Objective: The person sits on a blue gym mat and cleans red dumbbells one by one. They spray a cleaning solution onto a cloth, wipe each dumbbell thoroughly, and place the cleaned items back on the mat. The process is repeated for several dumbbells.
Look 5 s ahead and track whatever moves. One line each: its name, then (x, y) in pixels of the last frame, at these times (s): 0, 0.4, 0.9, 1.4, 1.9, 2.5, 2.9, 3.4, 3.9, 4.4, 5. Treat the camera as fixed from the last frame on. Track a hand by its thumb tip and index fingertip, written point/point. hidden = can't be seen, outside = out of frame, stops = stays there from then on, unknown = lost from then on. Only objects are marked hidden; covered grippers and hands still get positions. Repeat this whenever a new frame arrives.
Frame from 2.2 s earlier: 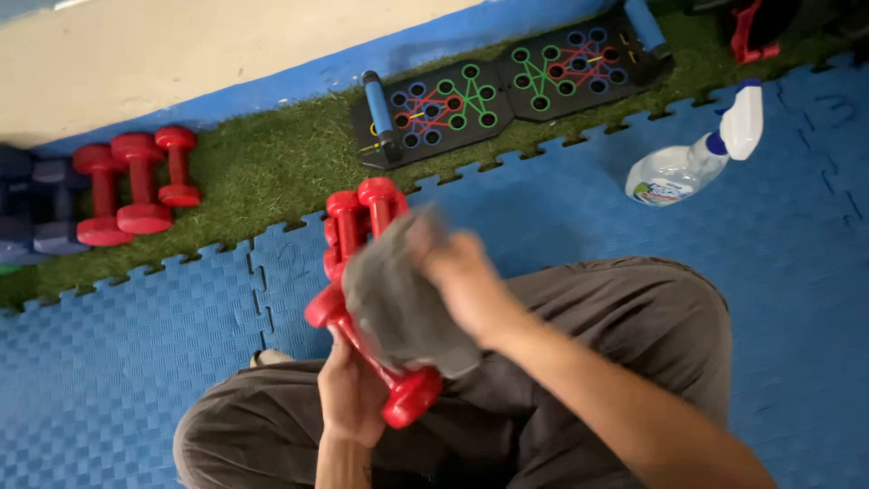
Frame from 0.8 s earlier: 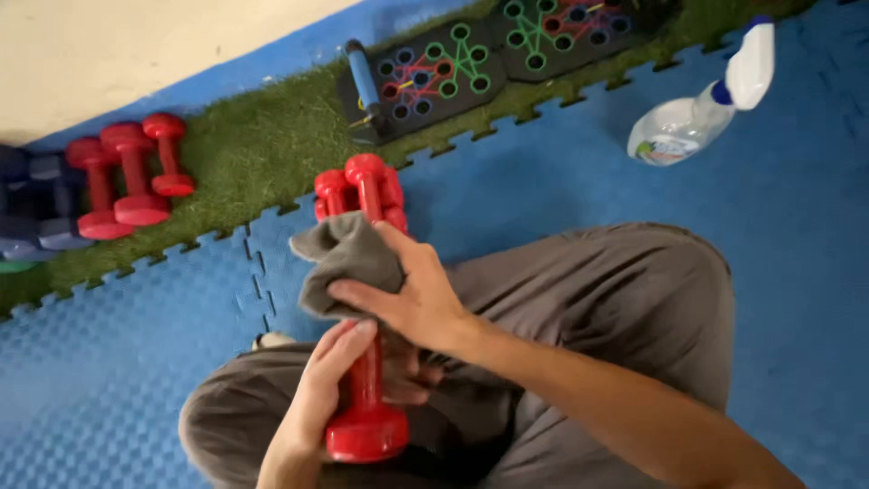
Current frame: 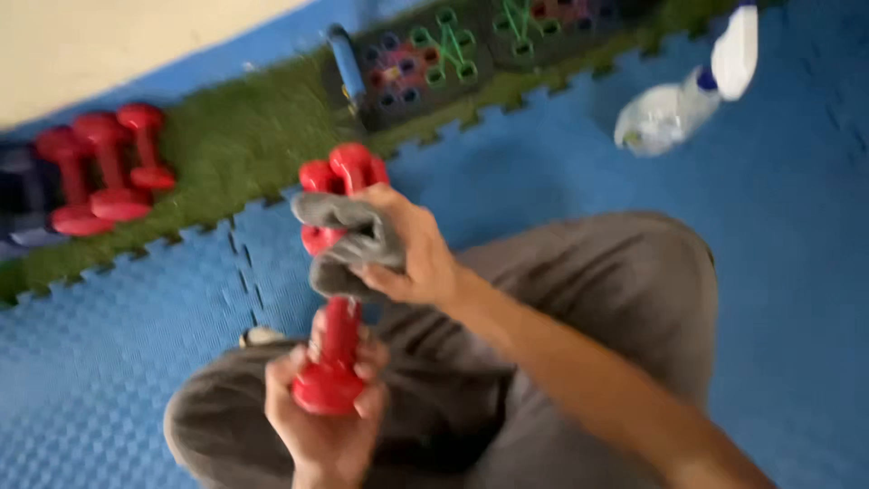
gray cleaning cloth: (350, 242) (423, 168) (501, 168) (501, 168) (501, 168) (488, 184) (448, 170) (457, 102) (380, 235) (375, 227) (510, 249)
small red dumbbell: (337, 333) (296, 306) (295, 222) (306, 177) (320, 179) stops
small red dumbbell: (147, 147) (147, 147) (147, 147) (147, 147) (147, 147) (147, 147) (162, 156) (183, 200) (384, 245) (345, 253) (402, 304)
left hand: (300, 356)/(331, 319) (258, 351)/(279, 322) (272, 226)/(268, 199) (292, 196)/(278, 150) (308, 196)/(295, 157) (178, 177)/(124, 163) (209, 177)/(164, 183) (205, 219)/(222, 221) (412, 305)/(391, 288) (398, 268)/(351, 189) (404, 288)/(393, 274)
right hand: (361, 266)/(354, 203) (403, 182)/(433, 164) (315, 158)/(305, 162) (331, 154)/(337, 122) (346, 161)/(354, 132) (468, 190)/(488, 148) (462, 164)/(448, 137) (497, 43)/(462, 30) (377, 212)/(381, 193) (371, 281)/(367, 204) (528, 273)/(521, 269)

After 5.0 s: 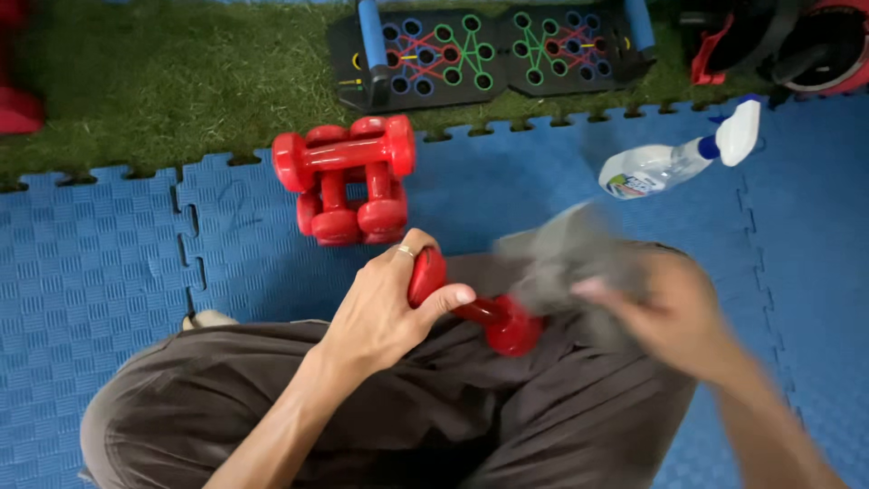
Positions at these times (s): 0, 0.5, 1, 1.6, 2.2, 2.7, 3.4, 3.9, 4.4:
gray cleaning cloth: (570, 265) (492, 317) (416, 213) (442, 249) (496, 225) (500, 333) (389, 359) (447, 295) (615, 191)
small red dumbbell: (470, 306) (434, 325) (336, 300) (340, 299) (360, 278) (351, 370) (259, 317) (402, 242) (392, 279)
left hand: (469, 288)/(431, 271) (459, 331)/(458, 301) (392, 293)/(377, 268) (381, 297)/(374, 262) (332, 232)/(341, 243) (414, 367)/(389, 334) (351, 319)/(348, 281) (406, 240)/(417, 204) (407, 239)/(418, 244)
right hand: (586, 290)/(571, 286) (470, 341)/(457, 300) (405, 216)/(421, 242) (405, 237)/(371, 224) (480, 335)/(513, 298) (455, 259)/(436, 283) (352, 379)/(362, 310) (395, 256)/(401, 217) (602, 276)/(611, 200)

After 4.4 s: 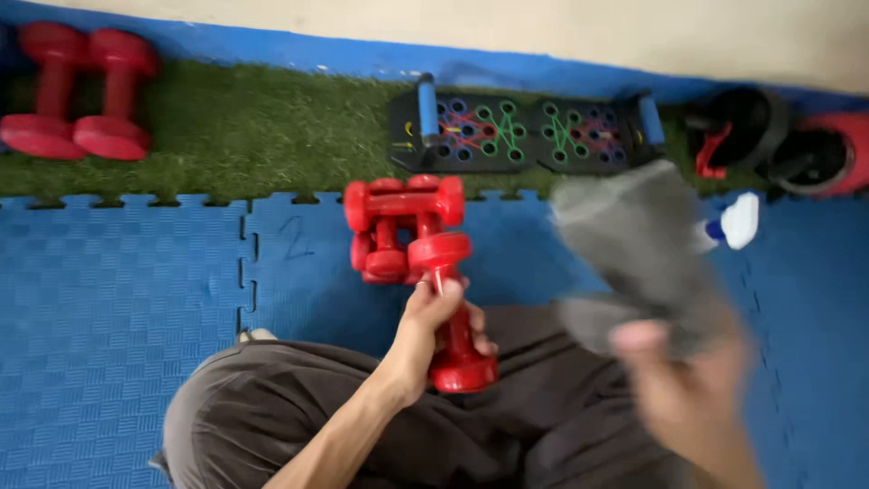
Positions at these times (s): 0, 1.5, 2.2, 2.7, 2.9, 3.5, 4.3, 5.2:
gray cleaning cloth: (638, 258) (523, 246) (542, 231) stops
small red dumbbell: (403, 204) (403, 204) (403, 204) (403, 204) (403, 204) (402, 207) (357, 90) (340, 109)
small red dumbbell: (451, 312) (462, 323) (416, 229) (295, 127) (292, 104) (298, 109) (302, 99) (293, 77)
left hand: (456, 282)/(462, 289) (488, 329)/(470, 310) (431, 256)/(414, 218) (301, 145)/(296, 132) (303, 111)/(287, 111) (312, 117)/(287, 113) (314, 116)/(294, 112) (330, 113)/(332, 92)
right hand: (632, 322)/(637, 264) (497, 218)/(512, 233) (425, 301)/(435, 216) (425, 204)/(406, 181) (436, 187)/(418, 176) (396, 233)/(396, 197) (344, 87)/(349, 94) (399, 166)/(405, 166)

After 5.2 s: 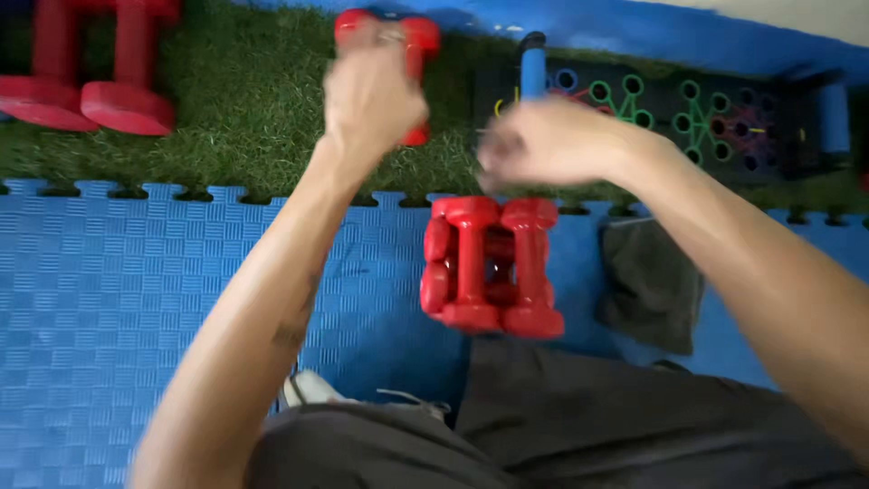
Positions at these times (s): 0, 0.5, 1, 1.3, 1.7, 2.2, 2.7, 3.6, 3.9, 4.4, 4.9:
small red dumbbell: (356, 48) (369, 97) stops
small red dumbbell: (531, 266) (548, 273) (632, 243) (443, 53) (377, 44) (395, 44) stops
small red dumbbell: (471, 264) (471, 264) (471, 264) (471, 264) (471, 264) (471, 264) (497, 261) (393, 75) (399, 87) stops
small red dumbbell: (497, 292) (497, 292) (497, 292) (497, 292) (497, 292) (497, 292) (497, 292) (497, 292) (497, 292) (459, 271) (379, 29)
left hand: (397, 91)/(401, 58) (540, 315)/(523, 260) (557, 326)/(552, 257) (394, 77)/(388, 14) unknown
right hand: (490, 181)/(495, 179) (521, 228)/(549, 208) (653, 176)/(684, 187) (483, 44)/(492, 25) (412, 42)/(422, 40) (436, 51)/(449, 29) (492, 216)/(491, 193) (431, 82)/(439, 57) (473, 175)/(462, 153) (448, 308)/(463, 267) (370, 22)/(398, 35)

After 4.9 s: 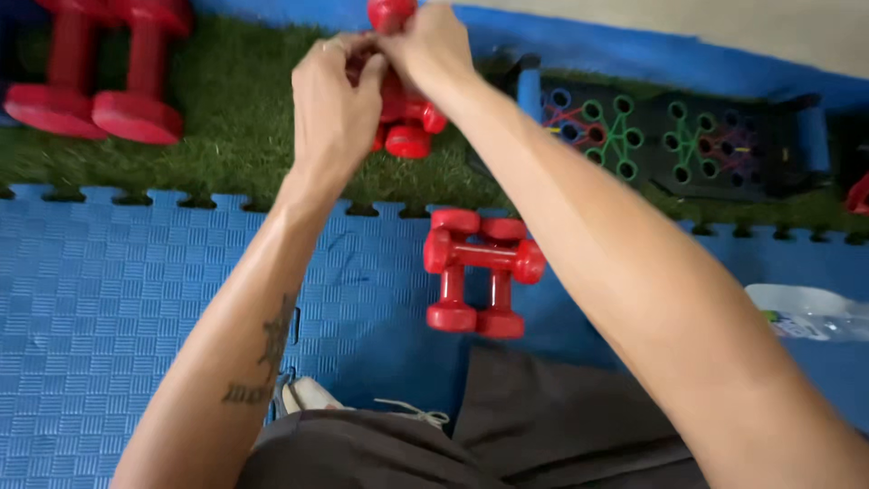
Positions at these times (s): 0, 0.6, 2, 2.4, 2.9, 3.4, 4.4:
small red dumbbell: (387, 48) (372, 55) (367, 47) (379, 59) stops
small red dumbbell: (482, 257) (482, 257) (420, 56) (430, 68) stops
small red dumbbell: (501, 283) (501, 283) (501, 283) (507, 291) (523, 62) (407, 6) outside
small red dumbbell: (452, 277) (452, 277) (452, 277) (452, 277) (452, 277) (452, 277) (459, 180)
left hand: (374, 60)/(374, 52) (383, 81)/(378, 51) (367, 72)/(360, 60) (509, 254)/(499, 224) (480, 53)/(459, 32) (373, 19)/(341, 1) (437, 163)/(406, 147)
right hand: (378, 40)/(405, 53) (423, 175)/(442, 181) (446, 46)/(454, 66) (480, 303)/(509, 274) (523, 111)/(509, 58) unknown

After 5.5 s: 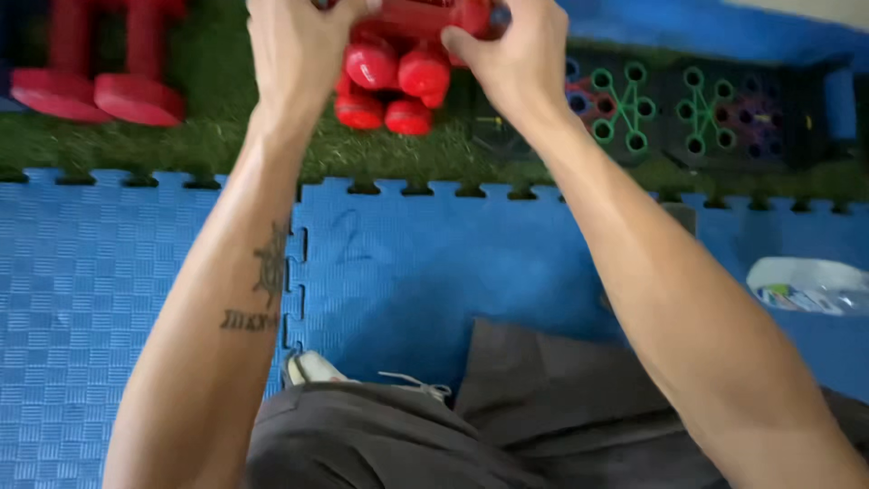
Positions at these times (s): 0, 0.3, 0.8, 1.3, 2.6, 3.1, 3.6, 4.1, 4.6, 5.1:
gray cleaning cloth: (644, 298) (644, 298) (646, 296) (339, 244) (638, 334) (629, 345) (490, 247) (463, 297) (591, 272) (549, 268)
small red dumbbell: (414, 16) (410, 34) stops
large red dumbbell: (145, 48) (145, 48) (145, 48) (145, 48) (496, 331) (501, 313) (495, 282) (508, 295) (530, 317) (513, 300)
left hand: (372, 20)/(335, 32) (371, 57)/(334, 17) (427, 267)/(428, 242) (220, 138)/(179, 104) (515, 250)/(448, 250) (461, 251)/(471, 276) (486, 314)/(480, 265) (483, 293)/(475, 282) (538, 353)/(552, 242) (514, 306)/(508, 258)
right hand: (454, 49)/(465, 15) (498, 75)/(503, 29) (625, 288)/(622, 238) (333, 235)/(314, 191) (641, 291)/(612, 258) (659, 374)/(606, 289) (465, 212)/(469, 226) (460, 292)/(464, 267) (648, 259)/(624, 251) (435, 288)/(440, 248)

